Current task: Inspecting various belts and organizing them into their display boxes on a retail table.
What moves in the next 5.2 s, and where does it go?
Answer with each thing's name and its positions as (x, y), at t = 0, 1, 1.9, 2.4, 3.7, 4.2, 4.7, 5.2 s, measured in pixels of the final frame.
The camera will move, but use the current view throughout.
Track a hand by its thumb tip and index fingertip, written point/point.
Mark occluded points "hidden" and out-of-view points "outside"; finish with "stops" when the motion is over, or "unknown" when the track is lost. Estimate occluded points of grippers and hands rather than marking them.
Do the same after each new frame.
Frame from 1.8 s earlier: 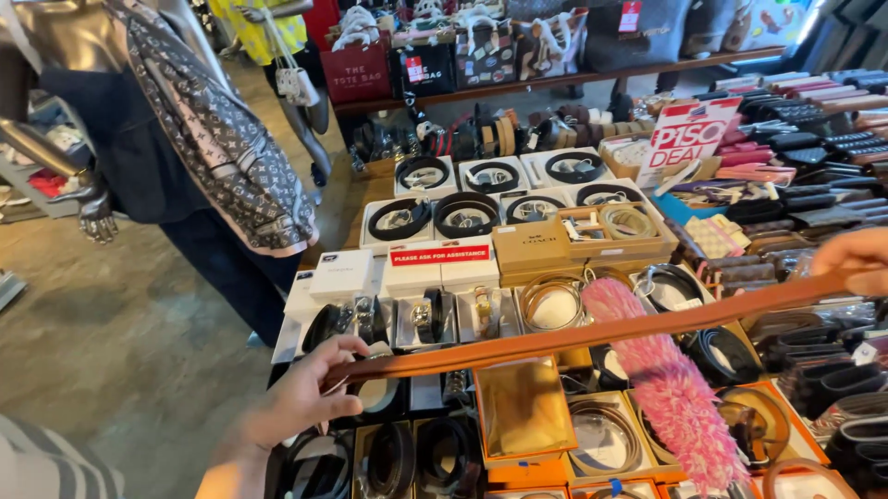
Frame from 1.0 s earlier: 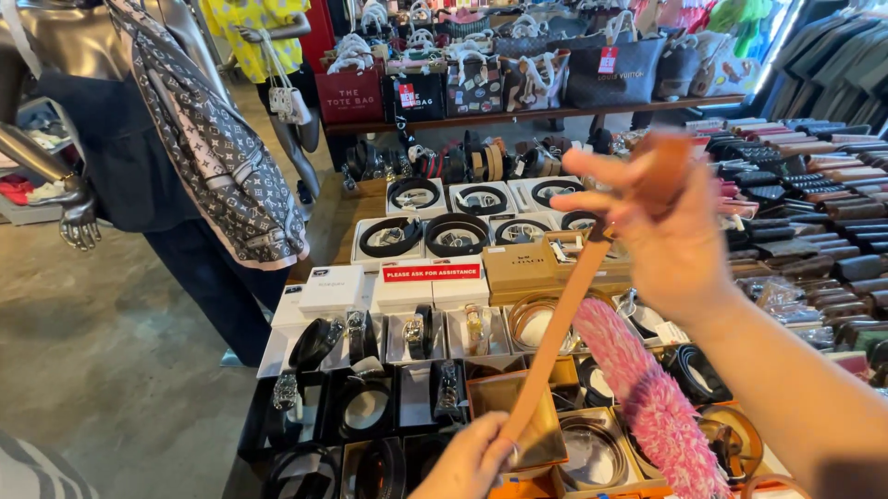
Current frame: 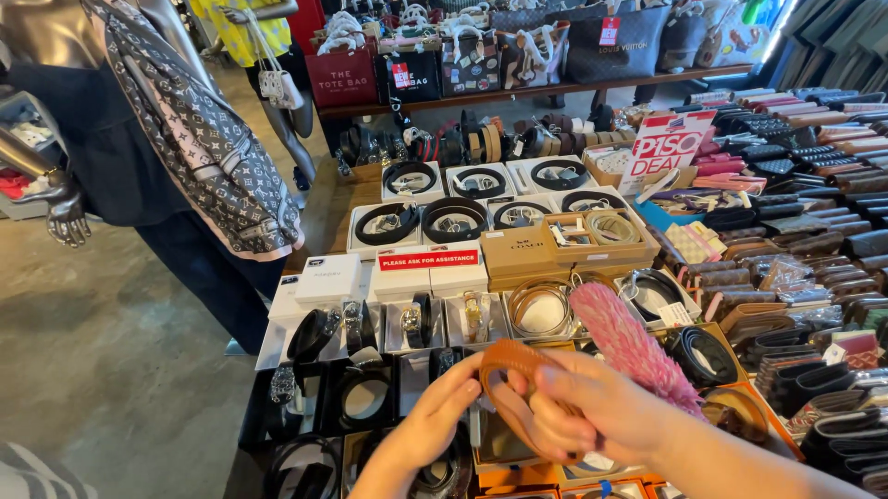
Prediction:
tan leather belt: (511, 363) (557, 370) (541, 298) (564, 243) (496, 350) (469, 276) (571, 354) (560, 385)
left hand: (472, 388)/(490, 359) (473, 376)/(468, 362) (482, 318)/(500, 286) (509, 324)/(528, 335) (458, 241)/(443, 182) (391, 231)/(407, 233) (359, 330)/(369, 351) (381, 385)/(390, 384)
right hand: (540, 375)/(522, 394) (588, 347)/(560, 353) (607, 321)/(579, 290) (625, 257)/(588, 223) unknown

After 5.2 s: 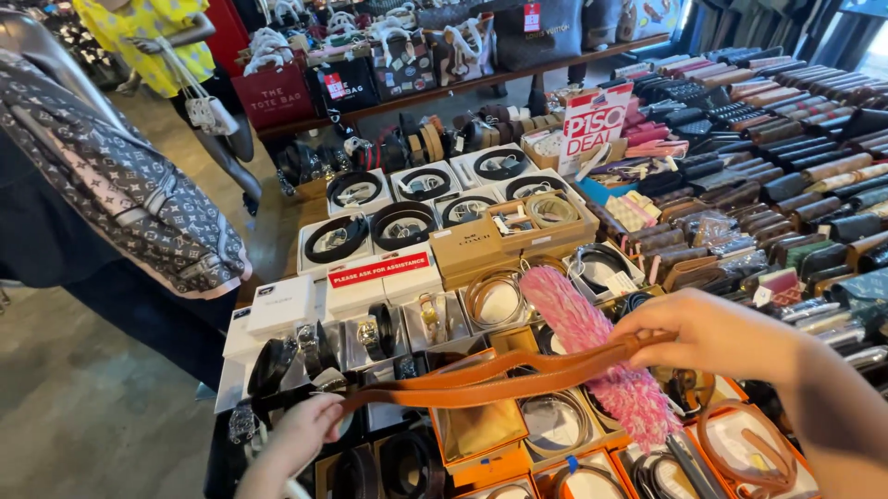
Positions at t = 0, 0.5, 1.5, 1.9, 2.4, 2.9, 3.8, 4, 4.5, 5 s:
tan leather belt: (506, 377) (475, 371) (501, 375) (507, 370) (515, 365) (513, 389) (510, 375) (506, 373) (508, 360) (547, 355)
left hand: (337, 407)/(348, 403) (397, 374)/(403, 349) (500, 397)/(488, 362) (503, 389)/(489, 356) (500, 402)/(487, 365) (499, 413)/(491, 382) (491, 389)/(486, 371) (485, 374)/(488, 366) (479, 381)/(492, 355) (405, 449)/(419, 433)
right hand: (642, 362)/(613, 350) (534, 369)/(518, 339) (522, 388)/(508, 361) (530, 387)/(516, 356) (558, 375)/(543, 346) (543, 401)/(530, 373) (542, 380)/(530, 370) (534, 367)/(530, 358) (539, 368)/(533, 338) (727, 280)/(730, 278)

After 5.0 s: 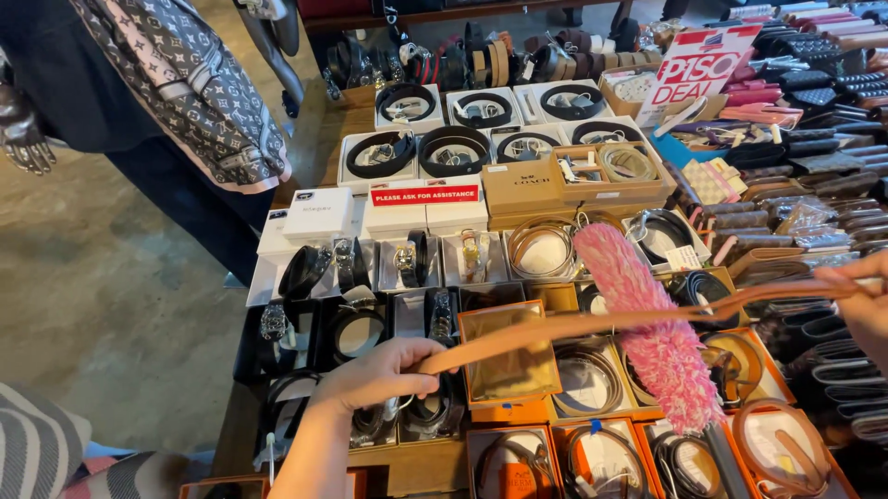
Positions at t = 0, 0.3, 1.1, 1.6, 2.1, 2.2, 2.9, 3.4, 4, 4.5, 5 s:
tan leather belt: (597, 323) (534, 336) (532, 342) (507, 322) (510, 326) (514, 331) (527, 360) (515, 349) (526, 378) (550, 343) (587, 383)
left hand: (434, 388)/(449, 375) (495, 381)/(521, 349) (479, 341)/(482, 358) (493, 349)/(496, 319) (491, 351)/(500, 323) (493, 353)/(499, 324) (505, 362)/(510, 309) (492, 367)/(505, 335) (520, 380)/(527, 365) (562, 344)/(558, 312) (611, 364)/(599, 377)
right hand: (825, 282)/(830, 280) (668, 335)/(683, 277) (558, 346)/(561, 355) (529, 345)/(516, 309) (534, 348)/(524, 317) (538, 351)/(525, 324) (524, 381)/(517, 351) (530, 375)/(529, 338) (522, 384)/(518, 345) (537, 379)/(552, 328) (555, 393)/(578, 340)

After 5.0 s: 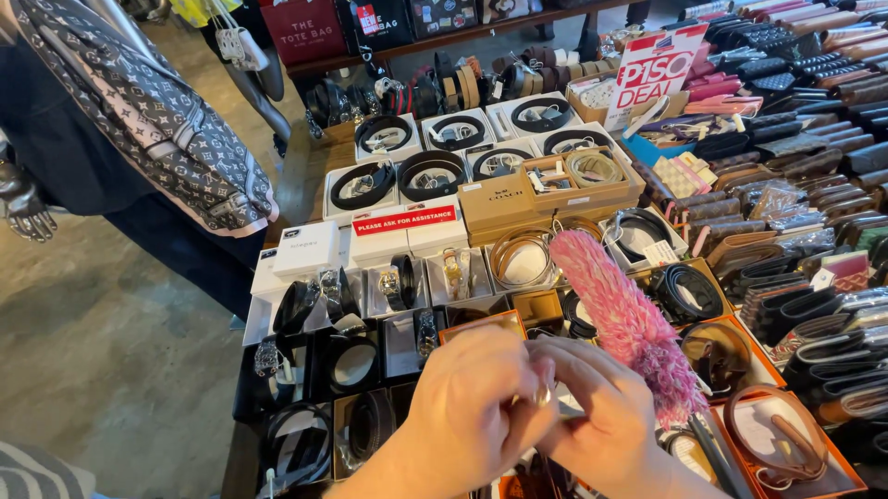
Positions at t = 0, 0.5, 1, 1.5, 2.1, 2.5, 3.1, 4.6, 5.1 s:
tan leather belt: (538, 396) (509, 414) (496, 406) (500, 426) (509, 431) (507, 420) (503, 415) (519, 419) (493, 430)
left hand: (550, 377)/(532, 392) (464, 430)/(458, 409) (476, 426)/(472, 390) (475, 436)/(476, 411) (496, 441)/(492, 407) (506, 435)/(499, 398) (493, 429)/(498, 389) (498, 468)/(515, 441) (448, 422)/(454, 390)
right hand: (520, 409)/(535, 354) (532, 443)/(520, 386) (518, 428)/(506, 395) (529, 431)/(518, 431) (531, 437)/(526, 436) (525, 429)/(529, 436) (516, 431)/(514, 424) (533, 447)/(528, 423) (588, 475)/(599, 441)

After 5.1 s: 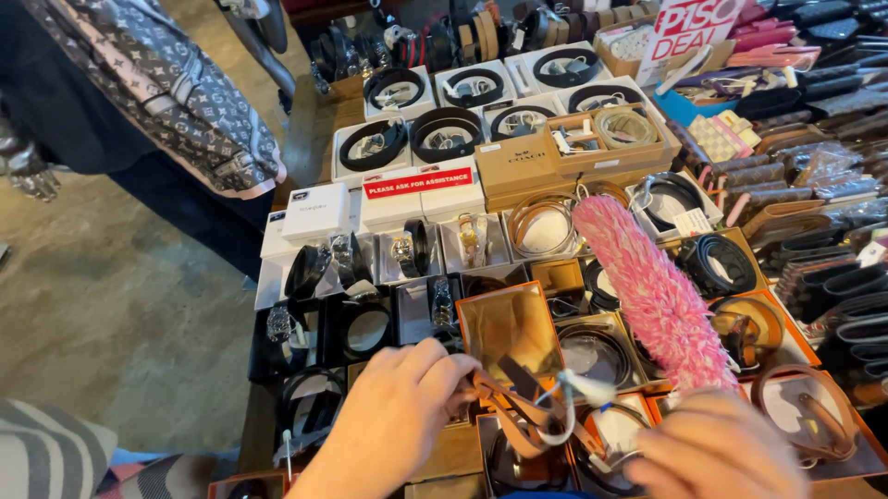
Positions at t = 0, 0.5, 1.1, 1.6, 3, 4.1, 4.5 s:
tan leather belt: (516, 409) (535, 357) (513, 339) (496, 303) (482, 165) (464, 161) (584, 76)
left hand: (467, 399)/(475, 366) (507, 338)/(488, 314) (431, 272)/(403, 247) (459, 326)/(478, 238) (289, 222)/(266, 205) (245, 116)/(204, 99) outside
right hand: (617, 459)/(632, 425) (512, 379)/(542, 364) (540, 388)/(559, 377) (480, 330)/(502, 341) (644, 248)/(659, 213) (705, 239)/(692, 240) (633, 282)/(642, 243)

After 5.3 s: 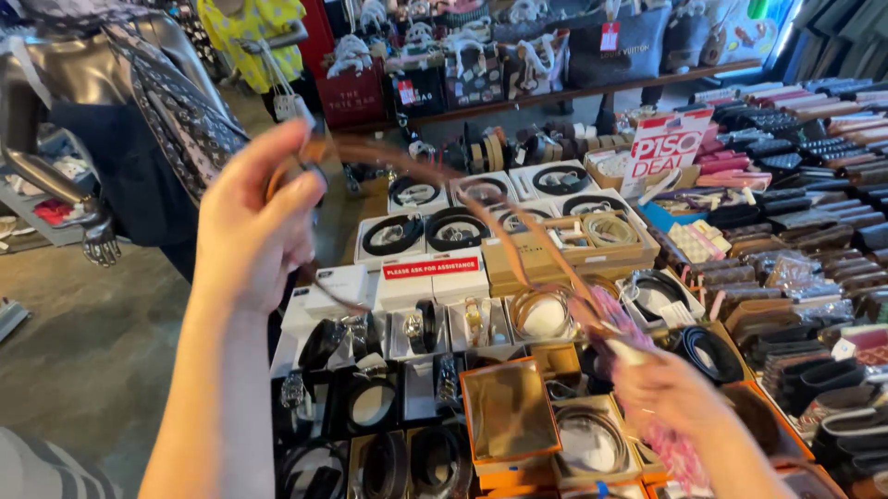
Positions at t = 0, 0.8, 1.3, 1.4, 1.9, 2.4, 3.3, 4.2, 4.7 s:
tan leather belt: (465, 197) (470, 194) (511, 166) (525, 167) (612, 191) (630, 208) (586, 287) (431, 315) (469, 244)
left hand: (306, 191)/(298, 138) (463, 380)/(474, 362) (490, 320)/(507, 336) (489, 329)/(504, 347) (490, 381)/(487, 355) (504, 407)/(489, 397) (419, 394)/(434, 386) (383, 312)/(448, 296) (474, 301)/(489, 302)
right hand: (648, 377)/(631, 358) (519, 75)/outside (482, 17)/outside (504, 61)/outside outside outside (603, 290)/(568, 186) (426, 268)/(441, 303) (464, 241)/(446, 233)

